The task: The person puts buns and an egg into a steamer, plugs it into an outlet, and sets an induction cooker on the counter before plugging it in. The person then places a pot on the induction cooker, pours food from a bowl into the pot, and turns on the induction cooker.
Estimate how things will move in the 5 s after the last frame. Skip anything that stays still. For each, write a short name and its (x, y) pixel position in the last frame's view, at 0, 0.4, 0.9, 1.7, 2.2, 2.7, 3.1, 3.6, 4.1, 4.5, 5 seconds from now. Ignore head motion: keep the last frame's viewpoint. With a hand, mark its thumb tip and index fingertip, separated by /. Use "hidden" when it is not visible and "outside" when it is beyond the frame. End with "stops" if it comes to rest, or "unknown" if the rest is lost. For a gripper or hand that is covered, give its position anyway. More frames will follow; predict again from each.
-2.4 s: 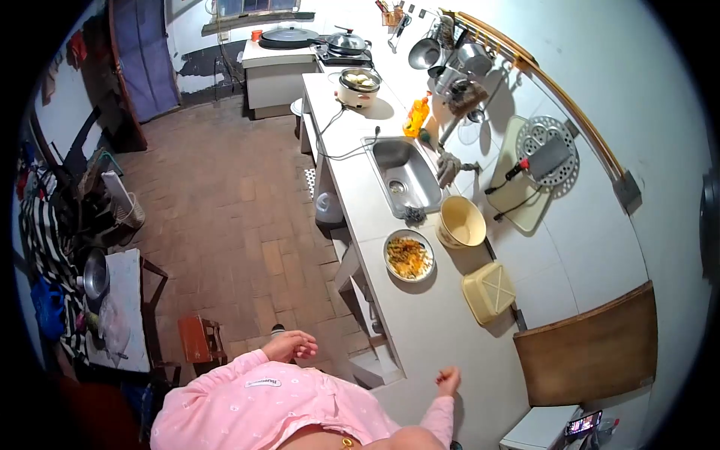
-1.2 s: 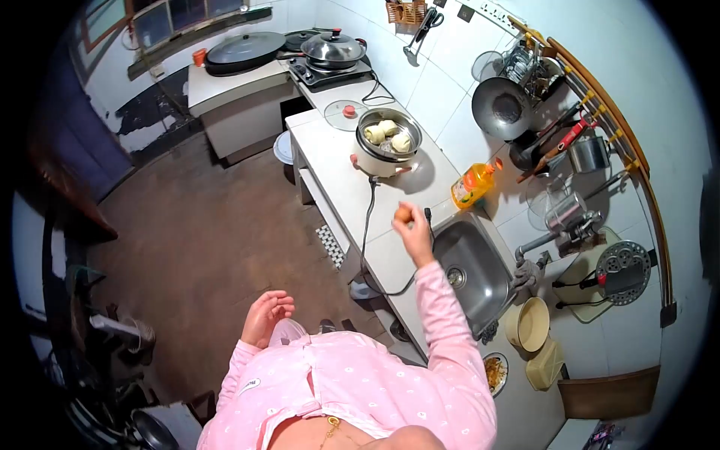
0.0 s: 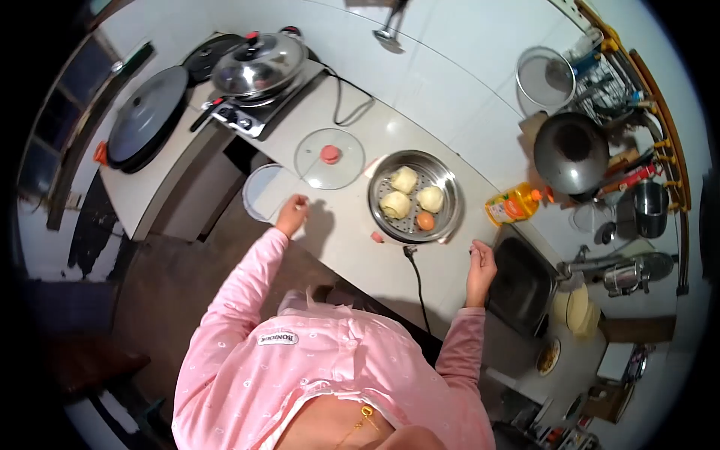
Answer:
glass lid with pink knob: (330, 157) (329, 153) (330, 146) (420, 193) (417, 195) (417, 196) (419, 195) (417, 183) stops
black power cord: (422, 298) (422, 298) (457, 352) (405, 342) (408, 341) (399, 323) (393, 319) (415, 350) (440, 334) (427, 338) (413, 331)
left hand: (306, 208)/(306, 200) (332, 157)/(338, 139) (335, 139)/(335, 132) (441, 193)/(446, 184) (432, 196)/(439, 185) (431, 196)/(438, 186) (433, 199)/(440, 184) (359, 170)/(354, 167) (372, 174)/(372, 181) (375, 168)/(379, 178) (362, 149)/(363, 154)
right hand: (473, 248)/(474, 242) (473, 269)/(473, 266) (472, 264)/(484, 258) (483, 272)/(488, 271) (483, 263)/(489, 261) (466, 255)/(469, 254) (453, 246)/(453, 246) (445, 248)/(449, 243) (468, 259)/(472, 256) (443, 243)/(444, 237) (423, 230)/(424, 228)

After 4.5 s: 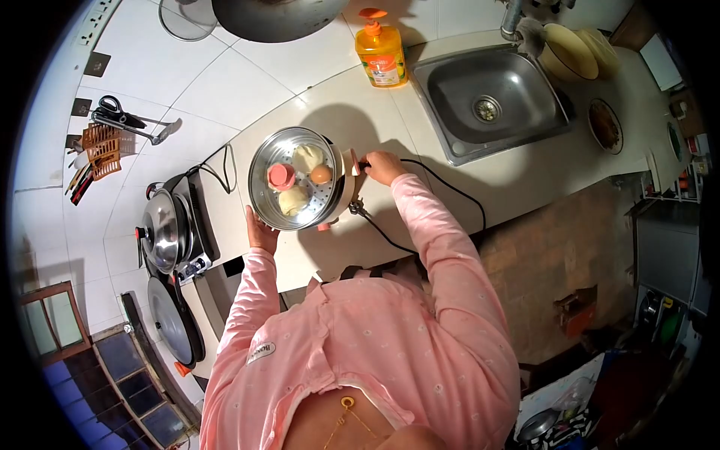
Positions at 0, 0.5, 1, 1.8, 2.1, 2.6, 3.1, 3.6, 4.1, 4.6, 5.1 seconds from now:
black power cord: (481, 227) (468, 231) (464, 243) (461, 232) (459, 229) (460, 208) (461, 207) (450, 192) (426, 177) (444, 195) (445, 201)
left hand: (248, 208)/(266, 201) (235, 204)/(246, 199) (236, 203)/(248, 199) (236, 204)/(248, 199) (236, 204)/(248, 199) (229, 210)/(234, 207) (232, 205)/(236, 202) (234, 207)/(239, 203) (236, 199)/(243, 194) (243, 196)/(243, 189) (235, 206)/(240, 200)
right hand: (367, 168)/(364, 163) (342, 181)/(342, 177) (344, 183)/(342, 176) (340, 173)/(340, 172) (346, 163)/(343, 161) (358, 159)/(358, 159) (357, 158)/(357, 157) (350, 159)/(351, 152) (360, 145)/(368, 137) (354, 161)/(351, 159) (345, 170)/(343, 168)

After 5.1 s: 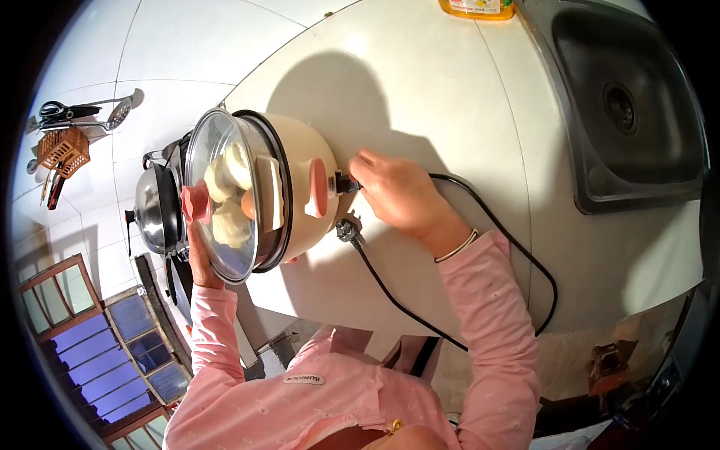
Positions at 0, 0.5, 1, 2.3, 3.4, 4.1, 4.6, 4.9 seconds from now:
black power cord: (552, 308) (549, 313) (553, 299) (564, 266) (542, 165) (219, 148) (52, 269) (56, 229)
cream electric cooker pot: (304, 186) (304, 186) (304, 186) (300, 178) (225, 186) stops
left hand: (191, 223)/(206, 206) (186, 219)/(203, 199) (182, 219)/(203, 198) (206, 194)/(208, 181) (192, 209)/(209, 198) (206, 251)/(214, 241) (229, 267)/(233, 263) (241, 282)/(244, 288)
right hand: (371, 180)/(367, 177) (364, 176)/(359, 173) (354, 177)/(353, 173) (340, 173)/(339, 170) (280, 242)/(276, 217) unknown

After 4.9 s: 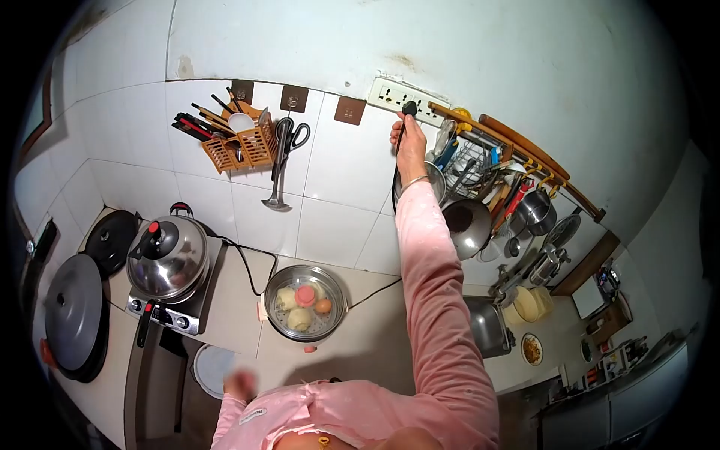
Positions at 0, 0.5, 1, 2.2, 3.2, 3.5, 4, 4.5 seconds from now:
black power cord: (388, 285) (390, 275) (389, 275) (394, 267) (407, 256) (412, 247) stops
left hand: (243, 371)/(245, 377) (264, 367)/(261, 370) (265, 358)/(262, 364) (270, 365)/(265, 366) (267, 343)/(274, 346) (263, 349)/(271, 348) (277, 374)/(283, 371) (283, 396)/(289, 396)
right hand: (410, 117)/(398, 115) (406, 112)/(396, 113) (404, 108)/(394, 114) (420, 114)/(408, 118) (417, 112)/(405, 122) (414, 122)/(411, 138) (359, 324)/(355, 323) (336, 354)/(331, 358)

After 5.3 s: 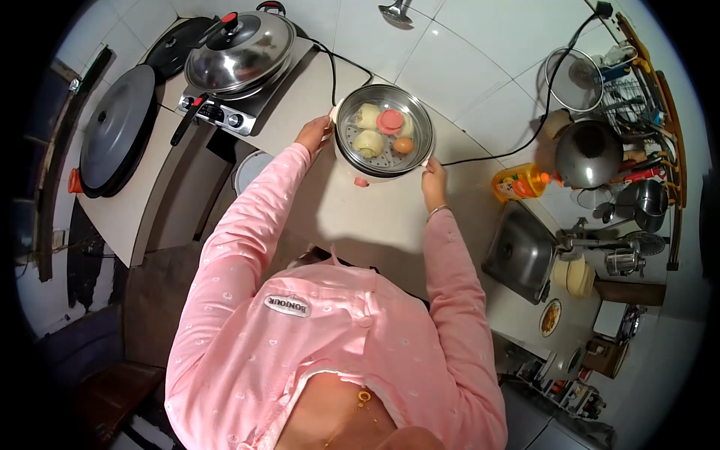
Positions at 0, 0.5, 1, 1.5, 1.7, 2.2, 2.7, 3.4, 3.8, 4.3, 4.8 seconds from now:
left hand: (329, 119)/(333, 123) (325, 114)/(331, 115) (314, 201)/(323, 203) (306, 222)/(314, 223) (303, 224)/(310, 224) (300, 224)/(307, 226) (326, 188)/(333, 191) (354, 176)/(358, 182) (350, 175)/(356, 181) (355, 179)/(351, 177) (353, 188)/(357, 196)
right hand: (427, 173)/(428, 154) (419, 175)/(423, 163) (356, 183)/(354, 185) (346, 177)/(346, 178) (348, 177)/(346, 180) (351, 176)/(348, 179) (366, 194)/(360, 195) (411, 263)/(403, 264) (417, 263)/(408, 263) (415, 268)/(409, 269) (420, 269)/(413, 271)

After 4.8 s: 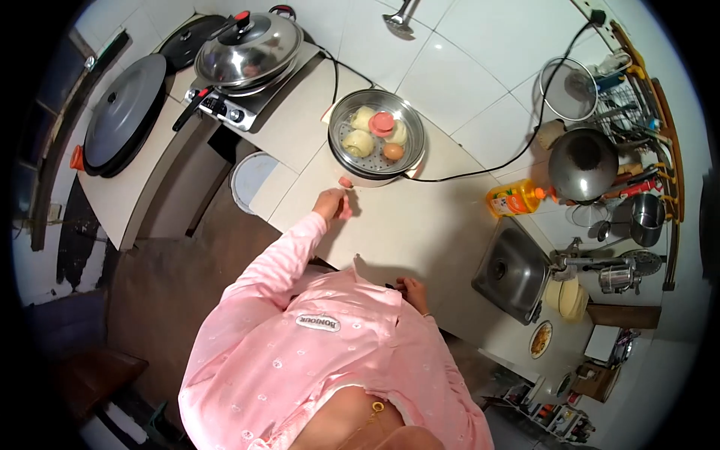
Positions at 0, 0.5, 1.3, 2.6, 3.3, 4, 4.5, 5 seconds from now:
brown egg: (393, 151) (393, 151) (393, 151) (393, 151) (392, 151) (429, 128) (391, 152) (392, 152)
glass lid with pink knob: (379, 129) (379, 129) (379, 129) (379, 129) (378, 130) (412, 100) (377, 129) (378, 130)
steel steamer basket: (377, 135) (377, 135) (377, 135) (377, 135) (375, 134) (407, 105) (375, 133) (376, 135)
left hand: (344, 190)/(347, 198) (548, 429)/(560, 408) (377, 262)/(382, 270) (337, 105)/(340, 103) (337, 106)/(342, 101) (364, 69)/(372, 70) (338, 104)/(343, 102) (333, 113)/(341, 103)
right hand: (406, 278)/(399, 280) (409, 278)/(403, 278) (411, 279)/(404, 280) (416, 154)/(413, 159) (416, 155)/(413, 159) (455, 135)/(452, 139) (416, 157)/(414, 162) (415, 156)/(413, 159)

